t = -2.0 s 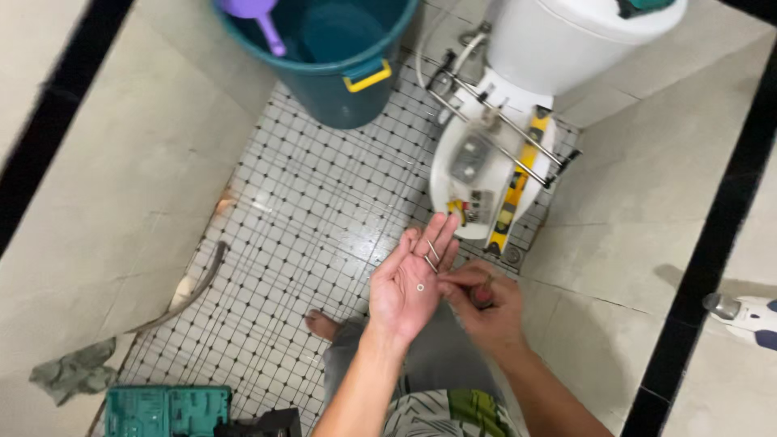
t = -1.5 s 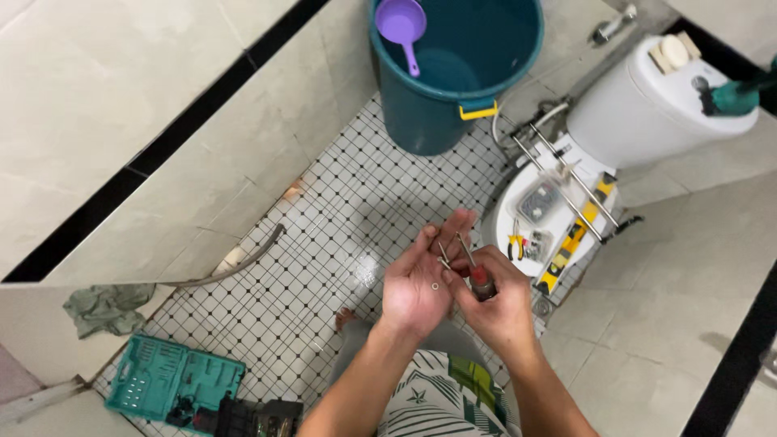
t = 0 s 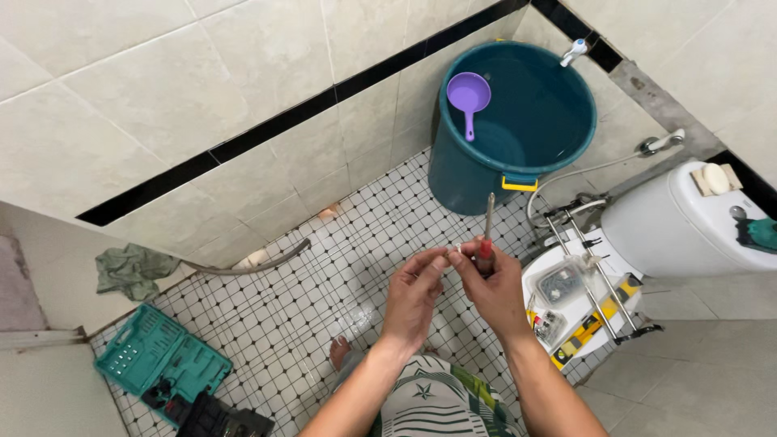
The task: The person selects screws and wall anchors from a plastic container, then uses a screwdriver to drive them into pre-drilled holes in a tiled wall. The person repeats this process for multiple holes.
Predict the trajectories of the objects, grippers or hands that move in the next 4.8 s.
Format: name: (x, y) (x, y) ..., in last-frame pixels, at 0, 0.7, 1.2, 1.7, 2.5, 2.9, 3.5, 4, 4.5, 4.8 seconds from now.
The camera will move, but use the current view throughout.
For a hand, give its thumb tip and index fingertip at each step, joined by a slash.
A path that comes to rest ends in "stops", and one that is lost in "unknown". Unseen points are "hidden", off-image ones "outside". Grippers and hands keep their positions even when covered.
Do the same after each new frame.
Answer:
screwdriver with clear handle and red collar: (486, 246) (479, 272) (459, 277) (474, 245) (485, 233) (468, 233) (251, 220) (73, 147) outside outside
silver screw: (434, 259) (447, 254) (434, 257) (438, 256) (443, 255) (353, 245) (206, 230) (64, 172) outside outside
small metal washer: (458, 249) (447, 254) (438, 259) (440, 257) (444, 254) hidden hidden hidden hidden hidden
left hand: (436, 263)/(444, 254) (431, 261)/(436, 250) (430, 258)/(433, 249) (434, 258)/(438, 250) (436, 264)/(440, 251) (417, 257)/(426, 249) (201, 240)/(214, 238) (62, 181)/(78, 175) outside outside
right hand: (456, 256)/(456, 255) (455, 254)/(454, 240) (446, 265)/(445, 253) (437, 260)/(443, 252) (453, 252)/(451, 251) (437, 253)/(436, 249) (218, 238)/(217, 233) (76, 187)/(55, 134) outside outside

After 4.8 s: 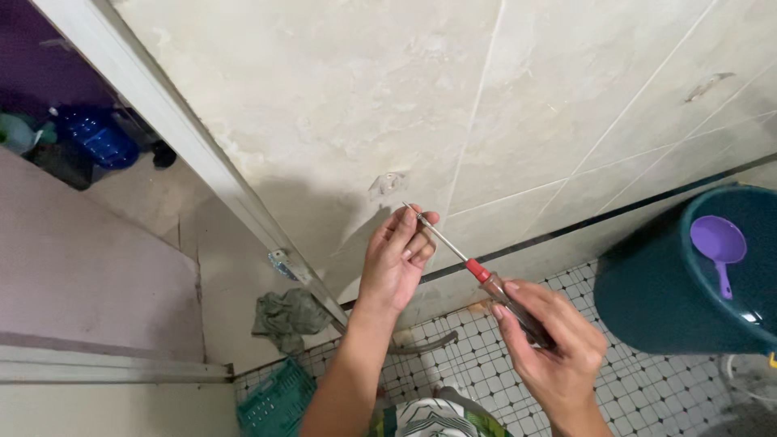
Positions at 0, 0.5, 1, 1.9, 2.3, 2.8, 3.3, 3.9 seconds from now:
screwdriver with clear handle and red collar: (478, 271) (450, 259) (433, 246) (420, 248) (425, 250) (422, 247) (428, 252) (433, 249)
silver screw: (410, 209) (404, 196) (398, 187) (398, 185) (401, 188) stops
left hand: (407, 212)/(418, 213) (398, 200)/(411, 201) (390, 190)/(402, 190) (389, 193)/(405, 192) (395, 198)/(409, 194) (404, 204)/(417, 200) (403, 201)/(413, 198) (407, 207)/(420, 202)
right hand: (498, 306)/(513, 283) (461, 302)/(468, 278) (440, 290)/(448, 265) (425, 297)/(438, 272) (428, 294)/(448, 276) (429, 295)/(444, 266) (433, 301)/(450, 268) (436, 288)/(452, 264)

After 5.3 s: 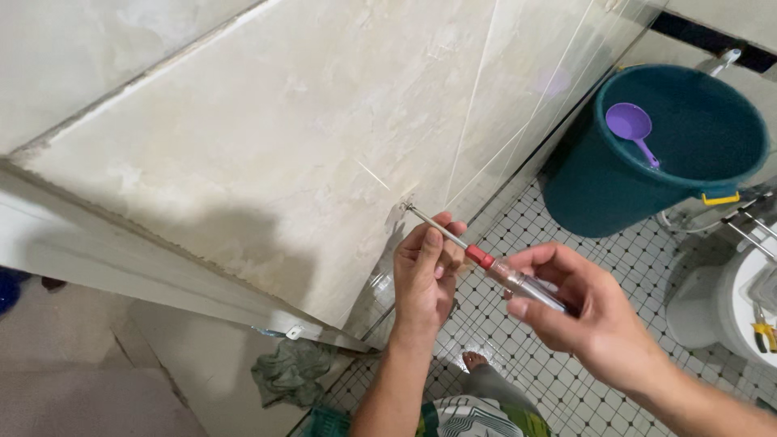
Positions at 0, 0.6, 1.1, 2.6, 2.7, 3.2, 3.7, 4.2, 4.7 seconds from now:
left hand: (430, 235)/(447, 221) (442, 238)/(453, 225) (413, 233)/(440, 221) (395, 254)/(422, 229) (404, 252)/(428, 230) (422, 246)/(442, 243) (410, 248)/(416, 217) (405, 256)/(398, 213) (399, 258)/(396, 216)
right hand: (508, 304)/(509, 265) (536, 308)/(513, 269) (514, 318)/(505, 273) (512, 305)/(501, 269) (508, 303)/(500, 259) (507, 302)/(504, 255) (509, 296)/(506, 260) (505, 299)/(502, 259) (502, 303)/(497, 256)

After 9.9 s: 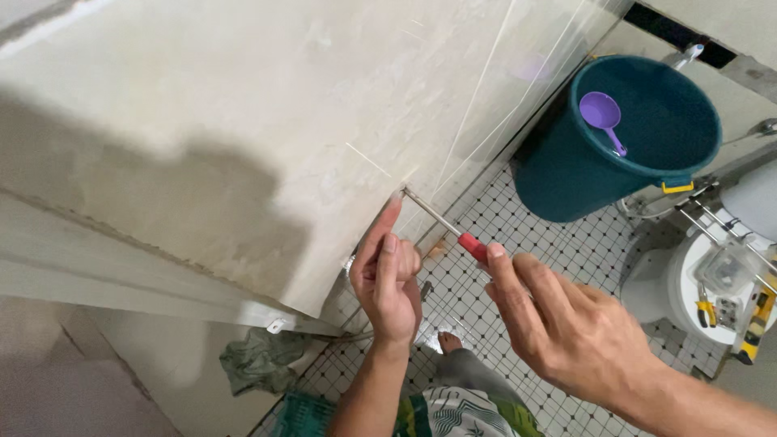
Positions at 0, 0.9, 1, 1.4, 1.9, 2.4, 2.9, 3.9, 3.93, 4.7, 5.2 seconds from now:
left hand: (388, 239)/(394, 201) (390, 240)/(395, 201) (386, 239)/(394, 200) (396, 244)/(398, 204) (386, 260)/(390, 218) (404, 240)/(414, 209) (408, 219)/(415, 189) (409, 241)/(392, 201) (409, 241)/(391, 201) (413, 243)/(390, 204) (416, 242)/(393, 205)
right hand: (501, 296)/(497, 245) (512, 286)/(501, 244) (509, 294)/(512, 241) (508, 274)/(483, 238) (503, 296)/(498, 249) (513, 299)/(497, 247) (517, 284)/(485, 249) (500, 301)/(494, 254) (503, 297)/(496, 248) (506, 284)/(494, 239) (501, 298)/(494, 248)

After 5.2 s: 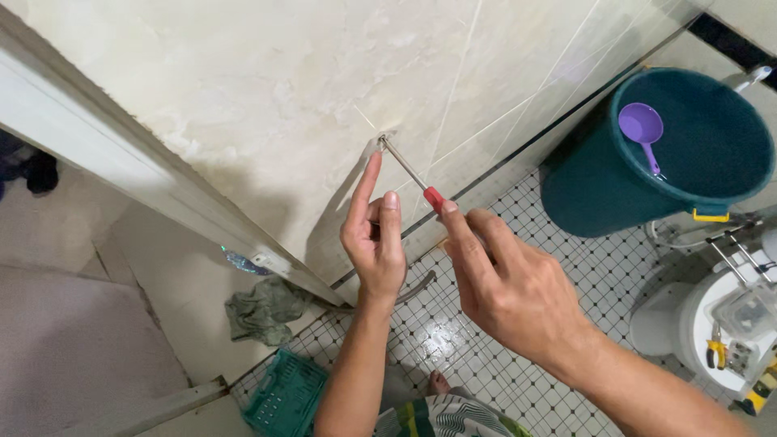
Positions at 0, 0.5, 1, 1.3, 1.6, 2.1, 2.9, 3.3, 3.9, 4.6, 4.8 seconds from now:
screwdriver with clear handle and red collar: (435, 199) (443, 191) (437, 198) (437, 197) (437, 200) (438, 199) (465, 276) (463, 278) (452, 250) (438, 202) (442, 202)
silver screw: hidden hidden hidden hidden (387, 235) (397, 224) (434, 272) (432, 271) (417, 253) hidden hidden
left hand: (389, 195)/(374, 157) (401, 191)/(385, 152) (383, 194)/(373, 159) (383, 197)/(388, 173) (376, 217)/(377, 193) (384, 202)/(390, 182) (415, 252)/(439, 228) (416, 251)/(438, 232) (402, 230)/(421, 218) (393, 167)/(413, 152) (390, 168)/(411, 157)
right hand: (452, 253)/(448, 200) (477, 233)/(466, 196) (455, 248)/(451, 199) (461, 239)/(444, 201) (452, 237)/(441, 191) (473, 225)/(438, 198) (441, 281)/(448, 268) (436, 277)/(443, 269) (433, 265)/(441, 226) (458, 246)/(458, 205) (459, 245)/(471, 210)

